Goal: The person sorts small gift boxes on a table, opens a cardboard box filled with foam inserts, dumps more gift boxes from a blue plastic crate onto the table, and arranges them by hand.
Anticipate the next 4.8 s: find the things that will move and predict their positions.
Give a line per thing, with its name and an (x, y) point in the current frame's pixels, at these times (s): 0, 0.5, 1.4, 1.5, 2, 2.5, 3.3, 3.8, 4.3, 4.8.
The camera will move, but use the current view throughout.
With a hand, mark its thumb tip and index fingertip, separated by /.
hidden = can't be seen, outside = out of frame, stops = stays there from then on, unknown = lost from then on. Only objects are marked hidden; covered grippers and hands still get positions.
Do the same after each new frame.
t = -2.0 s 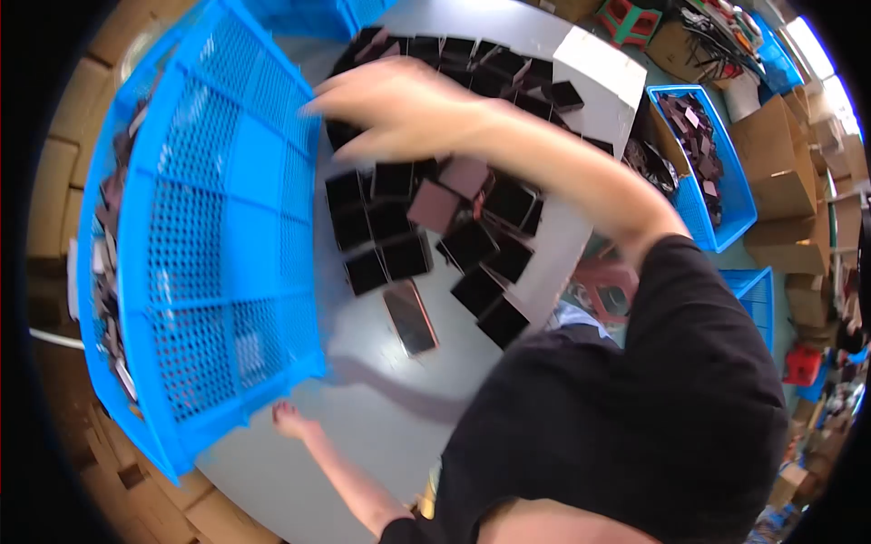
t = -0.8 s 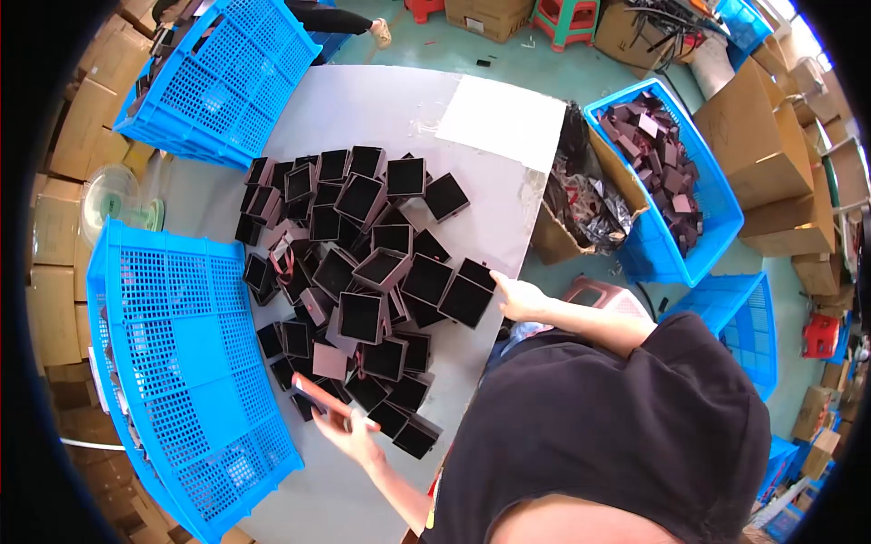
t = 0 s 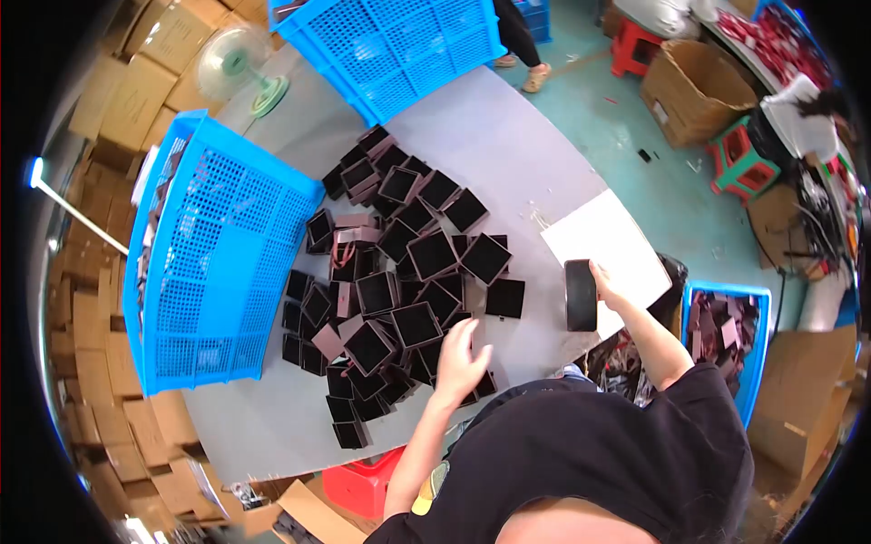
smartphone in an orange case: (581, 295) (455, 330) stops
blue plastic crate of gift boxes: (211, 258) (211, 258) (211, 258) (211, 258) (214, 252) (220, 243) (224, 207) (225, 207) (231, 202) (222, 200)
small black-lined gift box: hidden hidden hidden hidden hidden hidden (305, 178) (353, 183) (336, 198) (242, 208)
small black-lined gift box: hidden (326, 168) (349, 178) (350, 180) hidden hidden (344, 237) stops
left hand: (488, 350)/(476, 324) (352, 285)/(349, 276) (350, 178)/(348, 177) (348, 185)/(346, 181) (172, 275)/(142, 255) (171, 283)/(137, 275) (170, 271)/(134, 265) (172, 270)/(139, 270) (174, 266)/(139, 264) (174, 258)/(140, 254)
right hand: (588, 261)/(586, 267) (539, 229)/(545, 222) (382, 148)/(382, 138) (388, 149)/(386, 138) (201, 170)/(176, 159) (199, 153)/(197, 151) (206, 147)/(195, 140) (355, 174)/(362, 152) (343, 208)/(346, 198) (219, 142)/(210, 123)

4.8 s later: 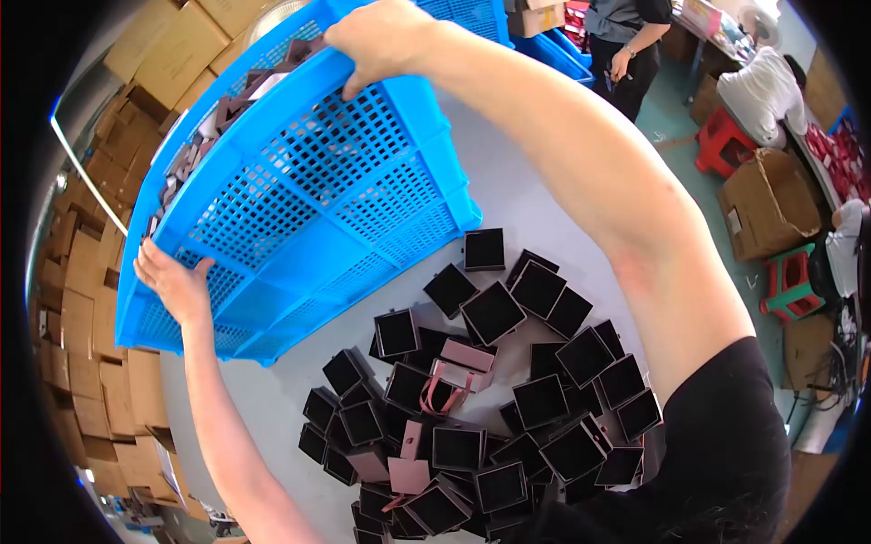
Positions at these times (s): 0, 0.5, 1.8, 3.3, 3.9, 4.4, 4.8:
smartphone in an orange case: (653, 453) (653, 453) (653, 453) (670, 480) (646, 486) hidden hidden
blue plastic crate of gift boxes: (293, 190) (309, 176) (405, 130) (553, 207) stops
left hand: (200, 259)/(144, 237) (208, 239)/(150, 214) (314, 147)/(253, 94) outside/(474, 543) (516, 541)/(502, 531) unknown
right hand: (355, 94)/(346, 57) (394, 86)/(392, 39) (584, 44)/(582, 8) (643, 492)/(671, 449) (657, 472)/(662, 448) unknown

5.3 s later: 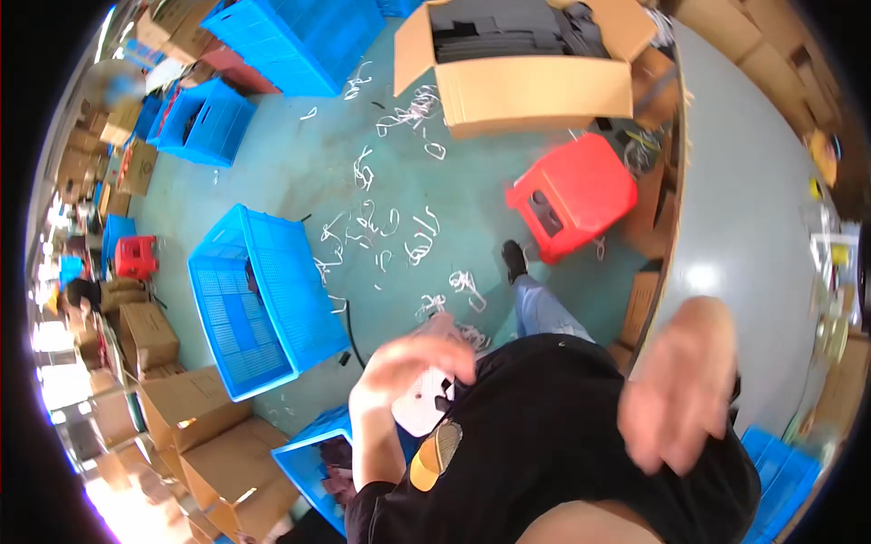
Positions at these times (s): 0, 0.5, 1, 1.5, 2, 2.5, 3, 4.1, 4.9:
cardboard box of foam inserts: (524, 61) (524, 61) (496, 53) (477, 51) (482, 54) (439, 93) (401, 165) (404, 293) (408, 364)
pink plastic stool: (429, 394) (429, 394) (429, 394) (429, 394) (429, 394) (429, 394) (429, 394) (533, 411) (538, 412)
left hand: (429, 360)/(461, 338) (471, 392)/(475, 391) (525, 331)/(528, 332) (535, 288)/(537, 289) (534, 280)/(536, 280) (523, 296)/(524, 296) (471, 394)/(478, 391) (578, 411)/(576, 406) (494, 364)/(502, 374)
right hand: (725, 425)/(683, 454) (510, 100)/(499, 81) (477, 99)/(472, 92) (454, 75)/(453, 58) (465, 84)/(460, 78) (411, 148)/(409, 140) (412, 244)/(405, 235) (421, 341)/(416, 335) (476, 448)/(460, 445)

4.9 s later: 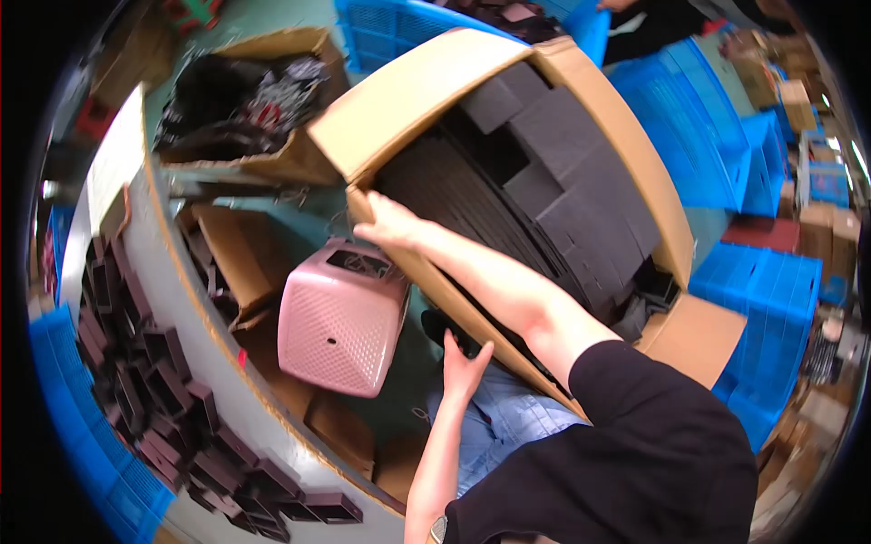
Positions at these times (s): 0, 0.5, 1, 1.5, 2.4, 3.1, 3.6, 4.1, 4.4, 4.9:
cardboard box of foam inserts: (524, 211) (603, 240) (613, 255) (625, 287) (556, 258) (585, 253) (673, 415) (638, 378) (659, 399) (680, 406)
left hand: (487, 343)/(450, 329) (461, 331)/(454, 320) (440, 342)/(436, 336) (466, 323)/(461, 319) (481, 303)/(476, 308) (419, 284)/(420, 288) (763, 321)/(770, 307) (648, 372)/(649, 357) (663, 394)/(663, 382) (657, 409)/(656, 403)
right hand: (357, 230)/(368, 199) (692, 262)/(699, 271) (718, 287)/(715, 283) (705, 346)/(711, 337) (710, 387)/(708, 386) (652, 397)/(656, 385) (665, 411)/(665, 397) (512, 503)/(512, 499) (548, 488)/(544, 486) (576, 484)/(571, 482)

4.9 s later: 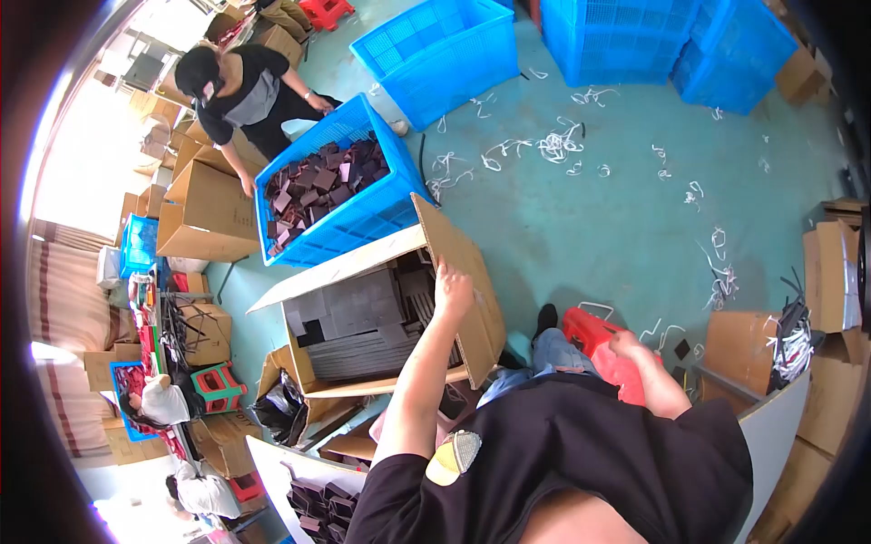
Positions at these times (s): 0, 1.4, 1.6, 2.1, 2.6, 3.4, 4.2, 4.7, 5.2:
blue plastic crate of gift boxes: (338, 184) (475, 154) (491, 144) (509, 151) (563, 169) (602, 234) (505, 200) (421, 225) (363, 245)
cardboard box of foam inserts: (381, 313) (404, 284) (408, 270) (374, 259) hidden hidden hidden hidden hidden
red plastic stool: (606, 354) (459, 226) stops
left hand: (464, 285)/(461, 283) (456, 301)/(452, 293) (472, 293)/(466, 285) (444, 209)/(446, 215) (489, 179)/(489, 175) (428, 183)/(436, 156) (411, 115)/(423, 121) unknown
right hand: (611, 344)/(612, 345) (571, 154)/(578, 155) (584, 151)/(591, 152) (590, 156)/(599, 158) (679, 198)/(685, 203) (703, 353)/(712, 355) (517, 352)/(565, 365) unknown

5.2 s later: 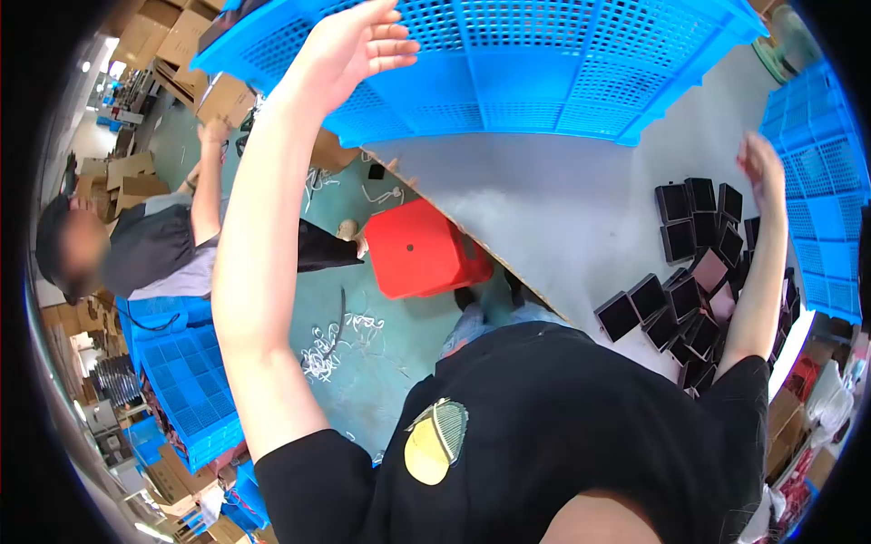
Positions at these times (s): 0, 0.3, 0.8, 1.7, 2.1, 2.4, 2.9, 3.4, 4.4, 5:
left hand: (337, 46)/(357, 61) (279, 316)/(282, 313) (417, 397)/(416, 391) (473, 330)/(477, 319) (470, 322)/(476, 311) (459, 321)/(463, 308) (471, 338)/(473, 327) (467, 334)/(468, 320) (529, 345)/(531, 334) (583, 357)/(574, 351)
right hand: (759, 161)/(751, 156) (651, 364)/(649, 358) (555, 434)/(557, 428) (498, 444)/(499, 444) (506, 455)/(512, 453) (499, 435)/(502, 433) (510, 431)/(516, 430) (507, 433)/(514, 431) (570, 432)/(574, 428) (654, 444)/(682, 440)

